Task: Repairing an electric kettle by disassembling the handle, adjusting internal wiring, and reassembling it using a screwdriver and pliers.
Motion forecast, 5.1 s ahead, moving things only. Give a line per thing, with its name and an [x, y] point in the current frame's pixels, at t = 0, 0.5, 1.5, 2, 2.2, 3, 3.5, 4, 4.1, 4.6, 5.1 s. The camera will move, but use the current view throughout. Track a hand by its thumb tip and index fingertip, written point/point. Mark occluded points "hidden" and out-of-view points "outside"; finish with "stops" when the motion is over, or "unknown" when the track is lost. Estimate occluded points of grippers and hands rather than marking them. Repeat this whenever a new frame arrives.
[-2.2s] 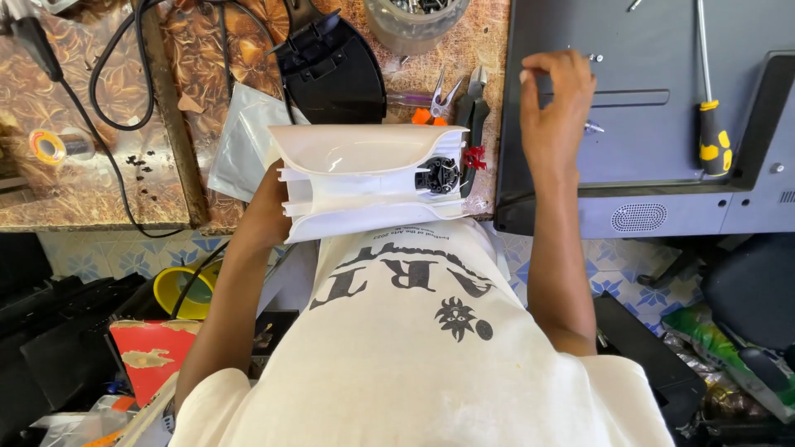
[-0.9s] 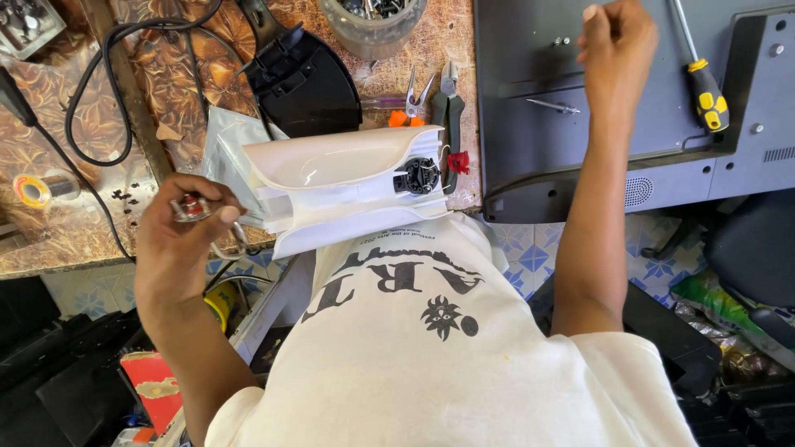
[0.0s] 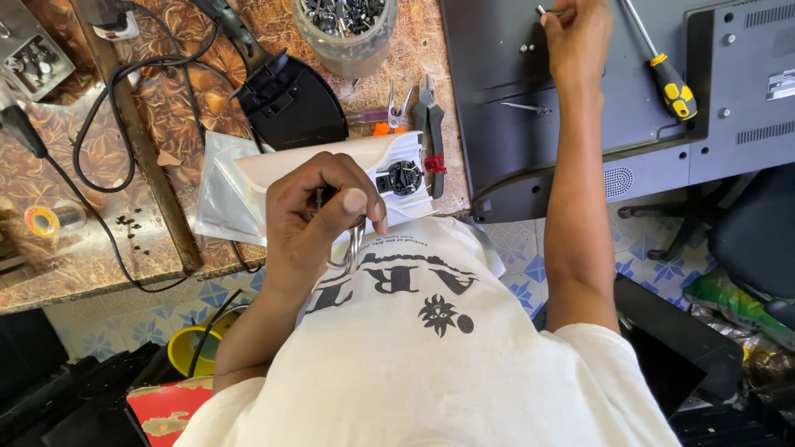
coiled metal heating element: [345, 238] [367, 246] [407, 227] [425, 219] [390, 261] [331, 244] [294, 246] [290, 253] [289, 260] [309, 238] [289, 260]
yellow and black screwdriver: [658, 60] [658, 60] [658, 60] [658, 60] [658, 60] [637, 68] [541, 196] [538, 204] stops
small silver screw: [542, 10] [487, 53] [443, 189] [436, 197] [436, 197] [342, 176] [298, 167] [295, 182] [300, 184] [328, 191] [317, 192]
left hand: [360, 190]/[363, 207] [402, 180]/[393, 184] [429, 199]/[439, 189] [418, 195]/[442, 196] [416, 196]/[429, 211] [330, 161]/[347, 193] [289, 155]/[294, 197] [287, 165]/[295, 200] [288, 174]/[291, 206] [320, 192]/[320, 198] [313, 179]/[300, 200]
right hand: [550, 17]/[556, 13] [503, 62]/[494, 63] [456, 186]/[447, 194] [445, 198]/[437, 202] [443, 201]/[432, 192] [628, 120]/[646, 87] [573, 220]/[587, 177] [571, 229]/[582, 185] [576, 226]/[581, 184] [583, 232]/[560, 191] [562, 235]/[549, 190]

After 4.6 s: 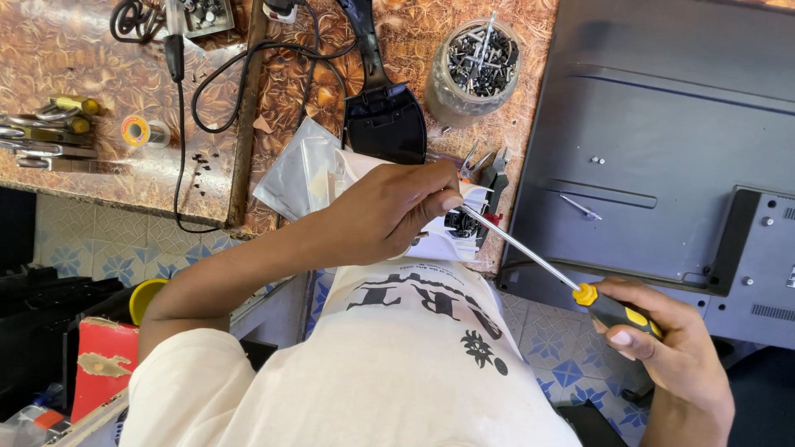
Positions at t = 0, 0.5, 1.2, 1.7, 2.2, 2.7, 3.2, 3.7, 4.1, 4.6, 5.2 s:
coiled metal heating element: [416, 236] [396, 246] [422, 210] [460, 187] [453, 158] [345, 106] [334, 120] [329, 114] [324, 110] stops
yellow and black screwdriver: [585, 294] [585, 291] [610, 271] [603, 269] [601, 250] [639, 214] [638, 206] stops
small silver screw: [461, 205] [455, 202] [519, 143] [568, 133] hidden hidden hidden hidden hidden hidden [524, 152]
left hand: [452, 203]/[435, 209] [455, 191]/[421, 203] [503, 135]/[494, 167] [563, 132]/[536, 153] [541, 106]/[523, 130] [391, 45]/[368, 57] [356, 74]/[341, 84] [401, 65]/[383, 75] [513, 156]/[519, 160] [485, 197]/[478, 188] [490, 199]/[488, 171]
right hand: [610, 331]/[597, 289] [595, 325]/[594, 284] [594, 301]/[625, 270] [586, 298]/[613, 271] [588, 274]/[606, 252] [627, 236]/[646, 224] [581, 149]/[591, 132] [544, 95]/[550, 97] [541, 104]/[541, 102] [537, 100]/[537, 100] [530, 147]/[522, 150]

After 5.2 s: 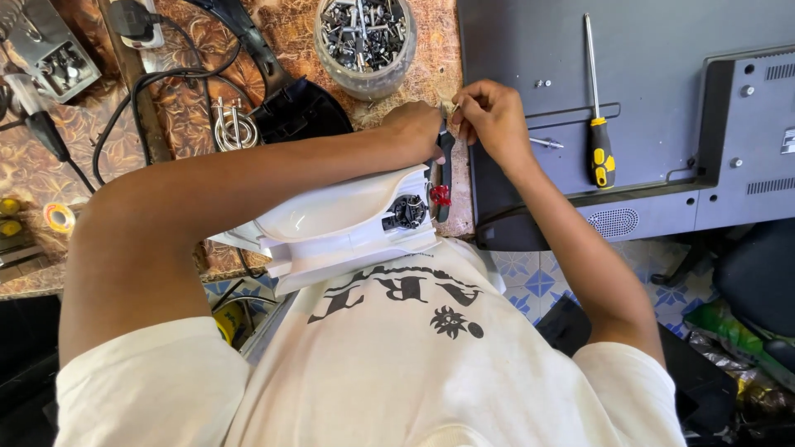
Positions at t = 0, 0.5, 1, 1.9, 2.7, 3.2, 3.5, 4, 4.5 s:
yellow and black screwdriver: [598, 122] [598, 122] [598, 122] [598, 122] [598, 122] [604, 126] [615, 119] [628, 228] [610, 223]
dark green handled cutting pliers: [445, 140] [466, 122] [503, 116] [495, 108] [489, 116] [504, 78] [506, 68] [473, 85] [478, 95]
small silver screw: [457, 106] [486, 119] [535, 104] [530, 74] [521, 81] [533, 54] [541, 49] [507, 72] [515, 84]
left hand: [442, 163]/[433, 132] [463, 138]/[449, 119] [500, 137]/[496, 120] [503, 129]/[481, 116] [506, 145]/[520, 132] [532, 95]/[513, 100] [531, 76]/[510, 84] [494, 100]/[467, 104] [496, 112]/[476, 113]
right hand: [462, 99]/[455, 104] [501, 112]/[487, 114] [557, 110]/[542, 98] [540, 98]/[530, 86] [536, 101]/[524, 95] [613, 136]/[639, 133] [618, 151]/[636, 148] [647, 278]/[658, 238] [627, 275]/[638, 237]

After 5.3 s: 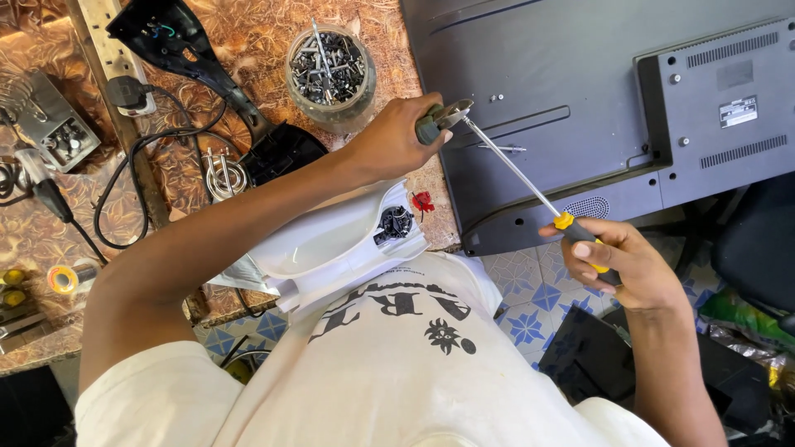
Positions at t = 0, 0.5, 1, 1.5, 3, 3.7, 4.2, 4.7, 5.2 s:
yellow and black screwdriver: [564, 221] [559, 216] [560, 230] [556, 222] [593, 187] [586, 191] [601, 181] [576, 185] [575, 173]
small silver screw: [462, 115] [461, 109] [465, 124] [462, 120] [465, 101] [462, 97] [464, 103] [455, 96] [451, 95]
left hand: [451, 135]/[434, 135] [446, 131]/[429, 135] [442, 146]/[430, 148] [445, 141]/[431, 146] [450, 127]/[429, 132] [444, 125]/[428, 129] [445, 130]/[427, 133] [438, 126]/[418, 129] [435, 128]/[414, 129]
right hand: [572, 248]/[543, 233] [557, 237]/[570, 207] [563, 246]/[561, 248] [552, 241]/[566, 231] [660, 220]/[652, 192] [673, 229]/[641, 210] [675, 240]/[698, 200] [655, 216]/[644, 201] [659, 221]/[644, 186]

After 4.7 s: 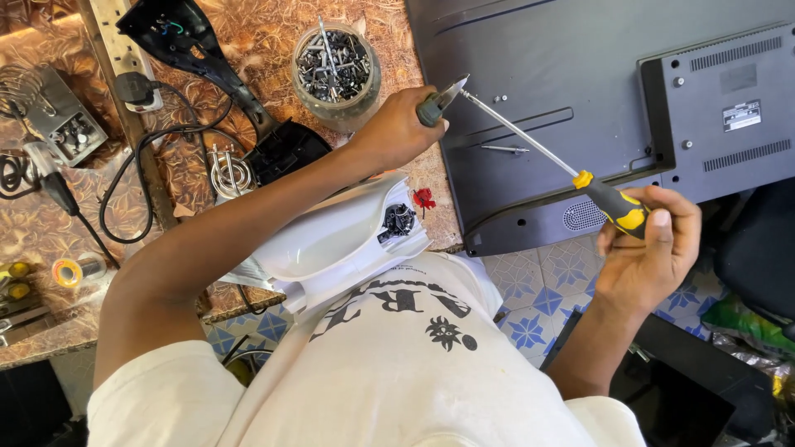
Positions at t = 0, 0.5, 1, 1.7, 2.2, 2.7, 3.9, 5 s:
yellow and black screwdriver: [583, 180] [582, 168] [572, 172] [572, 163] [584, 165] [599, 129] [587, 116] [587, 116]
dark green handled cutting pliers: [434, 108] [431, 107] [427, 105] [426, 106] [428, 109] [438, 117] [449, 133] [448, 136]
small silver screw: [462, 92] [458, 90] [454, 88] [455, 87] [457, 91] [469, 110] [480, 131] [473, 133]
left hand: [444, 122]/[425, 125] [441, 124]/[421, 124] [438, 123]/[419, 123] [436, 124]/[418, 122] [439, 128]/[420, 125] [448, 135]/[437, 136] [444, 151]/[444, 139] [453, 150]/[445, 139]
right hand: [663, 211]/[652, 196] [667, 216]/[651, 181] [633, 205]/[649, 187] [613, 211]/[638, 189] [626, 212]/[652, 197] [599, 180]/[614, 163] [481, 128]/[479, 131] [474, 135]/[481, 129]

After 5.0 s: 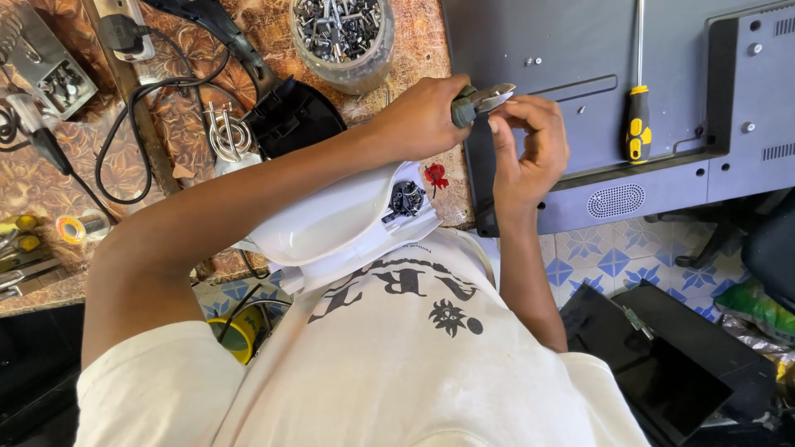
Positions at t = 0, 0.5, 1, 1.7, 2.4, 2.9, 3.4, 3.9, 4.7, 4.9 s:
coiled metal heating element: [229, 134] [229, 134] [229, 134] [229, 134] [223, 122] [224, 173] [356, 247] [365, 253] [372, 253] [374, 253]
dark green handled cutting pliers: [468, 108] [479, 112] [469, 57] [441, 94] stops
small silver screw: [497, 109] [514, 108] [590, 133] [576, 150] [505, 140] [410, 194] [366, 234] [364, 249] [372, 256] [373, 255]
left hand: [473, 125]/[464, 113] [466, 135]/[467, 119] [454, 84]/[462, 71] [394, 91]/[383, 98] [235, 133]/[203, 127] [211, 190]/[211, 176] [331, 273]/[323, 244] [337, 278]/[331, 254] [355, 276]/[350, 248] [357, 277]/[351, 246]
right hand: [498, 117]/[507, 109] [512, 108]/[515, 110] [593, 137]/[593, 135] [591, 163]/[571, 153] [496, 146]/[520, 139] [400, 199]/[424, 182] [376, 233]/[385, 230] [372, 258]/[379, 240] [378, 279]/[387, 242] [380, 269]/[384, 243]

